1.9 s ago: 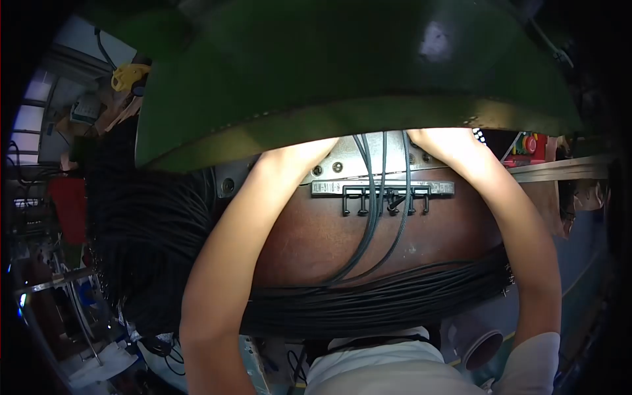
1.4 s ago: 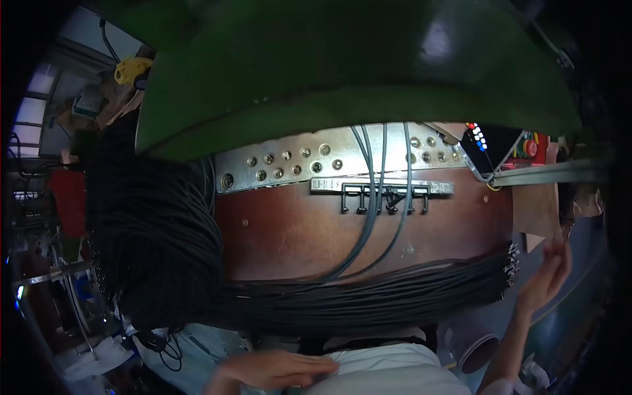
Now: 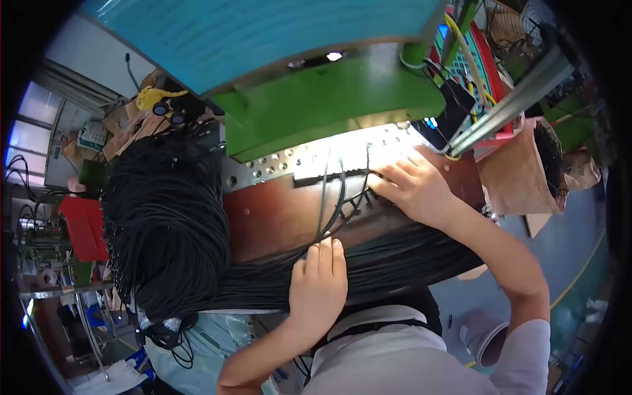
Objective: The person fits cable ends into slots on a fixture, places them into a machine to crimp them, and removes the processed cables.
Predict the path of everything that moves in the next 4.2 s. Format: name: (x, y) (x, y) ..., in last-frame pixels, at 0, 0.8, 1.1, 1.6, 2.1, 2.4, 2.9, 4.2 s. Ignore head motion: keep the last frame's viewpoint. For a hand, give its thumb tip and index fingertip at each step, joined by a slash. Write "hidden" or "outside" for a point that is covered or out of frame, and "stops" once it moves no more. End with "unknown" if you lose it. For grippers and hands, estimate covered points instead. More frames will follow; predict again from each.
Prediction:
slotted metal fixture bar: (351, 170) (351, 170) (350, 173) (389, 213) (389, 213) (386, 213) (387, 212) (393, 211)
bunch of four black cables: hidden (457, 232) (376, 270) (394, 263) (375, 265) (378, 260) (387, 261) (412, 254)
left hand: (340, 263)/(337, 240) (470, 220)/(463, 239) (383, 278)/(401, 277) (391, 266)/(406, 263) (363, 267)/(381, 264) (373, 261)/(392, 265) (381, 262)/(401, 273) (434, 274)/(434, 290)
right hand: (382, 190)/(373, 177) (391, 280)/(384, 264) (383, 181)/(381, 158) (404, 222)/(405, 209) (379, 224)/(372, 218) (385, 231)/(372, 215) (398, 232)/(388, 219) (430, 211)/(429, 204)

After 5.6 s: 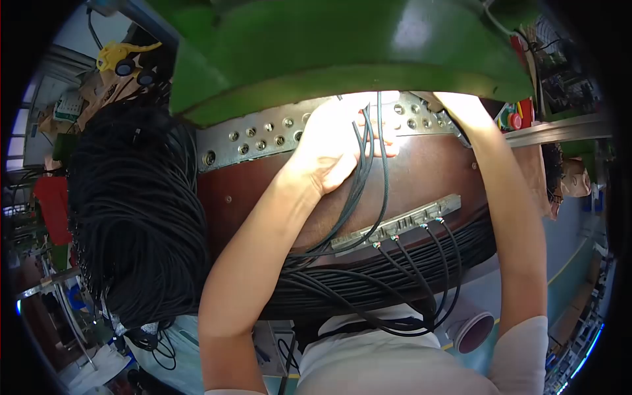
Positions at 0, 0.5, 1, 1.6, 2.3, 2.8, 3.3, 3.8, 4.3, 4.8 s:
slotted metal fixture bar: (398, 224) (398, 224) (398, 224) (347, 82) hidden hidden hidden hidden hidden hidden
slotted metal fixture bar: hidden (346, 78) (337, 148) (359, 153) stops
black plastic runner: hidden hidden (332, 163) (347, 146) (364, 125) (364, 125) (364, 125) (364, 125) (364, 125) (452, 148)
bunch of four black cables: (360, 183) (341, 185) hidden hidden hidden hidden hidden hidden hidden hidden
bunch of four black cables: (425, 276) (425, 276) (425, 276) (383, 174) (368, 195) (370, 194) (377, 190) stops
left hand: (363, 92)/(382, 99) (348, 95)/(383, 118) (44, 229)/(63, 226) (379, 122)/(420, 169) (322, 71)/(320, 61) (323, 77)/(313, 62) (285, 310)/(280, 298) (284, 299)/(278, 289) (360, 361)/(360, 318) (390, 280)/(394, 249)
right hand: (422, 79)/(422, 70) (388, 69)/(397, 65) (363, 160)/(362, 134) (369, 79)/(358, 68) (395, 80)/(389, 67) (390, 64)/(394, 55) (468, 265)/(473, 253) (450, 266)/(454, 255) (500, 276)/(489, 263) (482, 173)/(488, 166)

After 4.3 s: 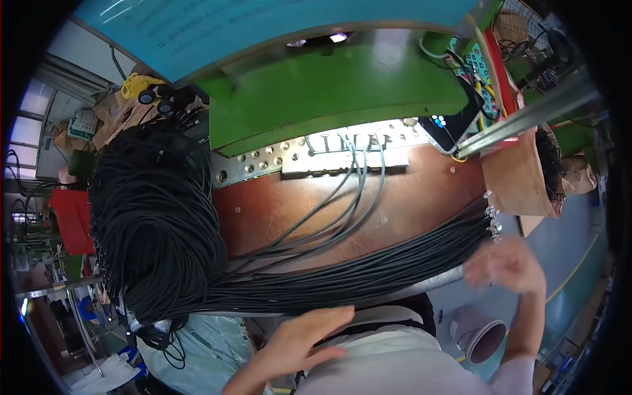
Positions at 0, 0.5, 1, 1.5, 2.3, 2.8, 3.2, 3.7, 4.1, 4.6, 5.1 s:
slotted metal fixture bar: (345, 168) (345, 168) (345, 168) (345, 168) (387, 207) stops
black plastic runner: (348, 144) (424, 155) hidden hidden hidden hidden hidden hidden hidden hidden hidden
bunch of four black cables: hidden hidden (386, 215) (422, 239) (388, 261) (359, 265) (371, 265) (383, 267) (410, 267) (408, 261) (414, 258)
left hand: (349, 350)/(347, 308) (374, 275)/(375, 247) (372, 236)/(366, 226) (426, 243)/(403, 248) (389, 279)/(403, 267) (363, 279)/(375, 275) (372, 285)/(385, 284) (375, 287)/(392, 289) (410, 292)/(423, 296) (420, 276)/(428, 290) (423, 271)/(400, 305)
right hand: (478, 266)/(468, 256) (454, 174)/(458, 166) (450, 291)/(447, 275) (407, 279)/(407, 267) (413, 221)/(408, 205) (372, 219)/(376, 211) (380, 220)/(376, 208) (399, 232)/(388, 215) (414, 217)/(416, 207) (421, 213)/(421, 204) (427, 208)/(425, 206)

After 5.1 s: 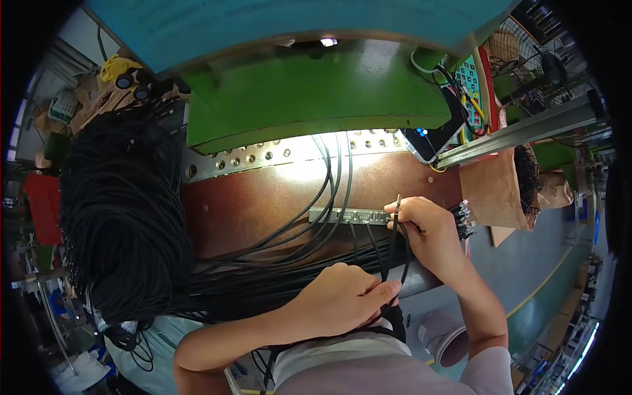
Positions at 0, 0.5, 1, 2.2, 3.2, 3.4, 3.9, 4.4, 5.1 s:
slotted metal fixture bar: hidden hidden hidden (321, 150) (334, 175) stops
slotted metal fixture bar: (365, 216) (364, 215) (366, 214) (357, 226) hidden hidden hidden hidden hidden
black plastic runner: hidden hidden hidden (326, 161) (337, 184) stops
bunch of four black cables: (386, 267) (388, 261) (380, 274) (380, 274) (310, 215) stops
left hand: (398, 283)/(372, 315) (403, 277)/(380, 306) (337, 218)/(343, 223) (24, 261)/(35, 246) (264, 92)/(261, 95) (280, 96)/(281, 93) (288, 97)/(282, 91) (254, 315)/(251, 304) (260, 311)/(255, 297)
right hand: (403, 217)/(401, 215) (411, 223)/(411, 212) (408, 223)/(413, 218) (350, 155)/(347, 140) (346, 93)/(345, 84) (354, 101)/(353, 96) (346, 97)/(346, 88) (427, 278)/(431, 266) (427, 284)/(431, 276)

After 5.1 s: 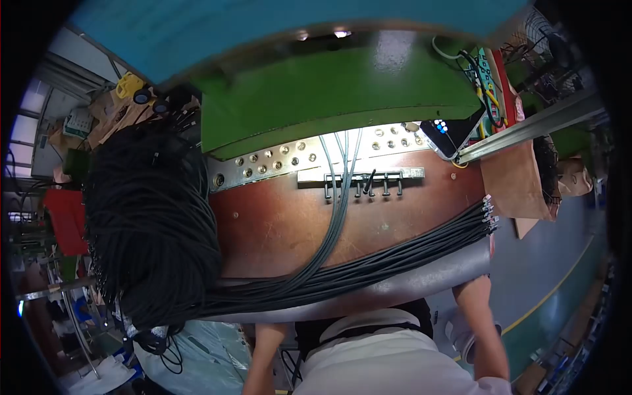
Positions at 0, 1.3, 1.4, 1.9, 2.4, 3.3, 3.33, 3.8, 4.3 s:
slotted metal fixture bar: (361, 176) (361, 176) (361, 176) (381, 206) stops
bunch of four black cables: hidden (515, 229) (467, 250) (383, 260) (362, 265) (376, 262) (376, 262) (391, 267) (390, 252)
left hand: (290, 312)/(285, 298) (515, 248)/(501, 264) (482, 262)/(489, 280) (385, 271)/(407, 273) (362, 274)/(386, 287) (373, 271)/(390, 298) (374, 271)/(391, 298) (364, 270)/(381, 241) (402, 259)/(425, 282)
right hand: (453, 280)/(457, 272) (381, 269)/(370, 247) (392, 228)/(388, 203) (403, 229)/(402, 213) (369, 209)/(373, 204) (385, 214)/(389, 209) (385, 214)/(388, 208) (419, 210)/(424, 200) (410, 216)/(411, 208)

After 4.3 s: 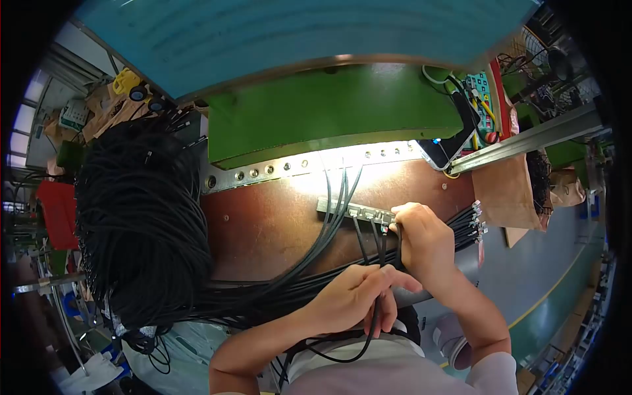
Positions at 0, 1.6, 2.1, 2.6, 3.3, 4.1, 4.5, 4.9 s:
slotted metal fixture bar: (373, 214) hidden hidden hidden (356, 247) hidden hidden hidden
bunch of four black cables: (330, 225) (325, 238) (343, 202) hidden hidden hidden hidden hidden
bunch of four black cables: (378, 260) hidden hidden hidden (370, 288) (313, 213) (336, 215) (334, 217)
left hand: (390, 268)/(412, 290) (351, 238)/(339, 168) (387, 173)/(367, 142) (381, 162)/(368, 160) (77, 260)/(100, 263) (307, 103)/(320, 113) (301, 114)/(300, 110) (295, 123)/(290, 103)
right hand: (399, 225)/(401, 218) (390, 250)/(378, 238) (370, 184)/(366, 155) (366, 163)/(361, 145) (385, 229)/(376, 212) (340, 86)/(343, 83) (364, 112)/(364, 104) (365, 109)/(369, 100)

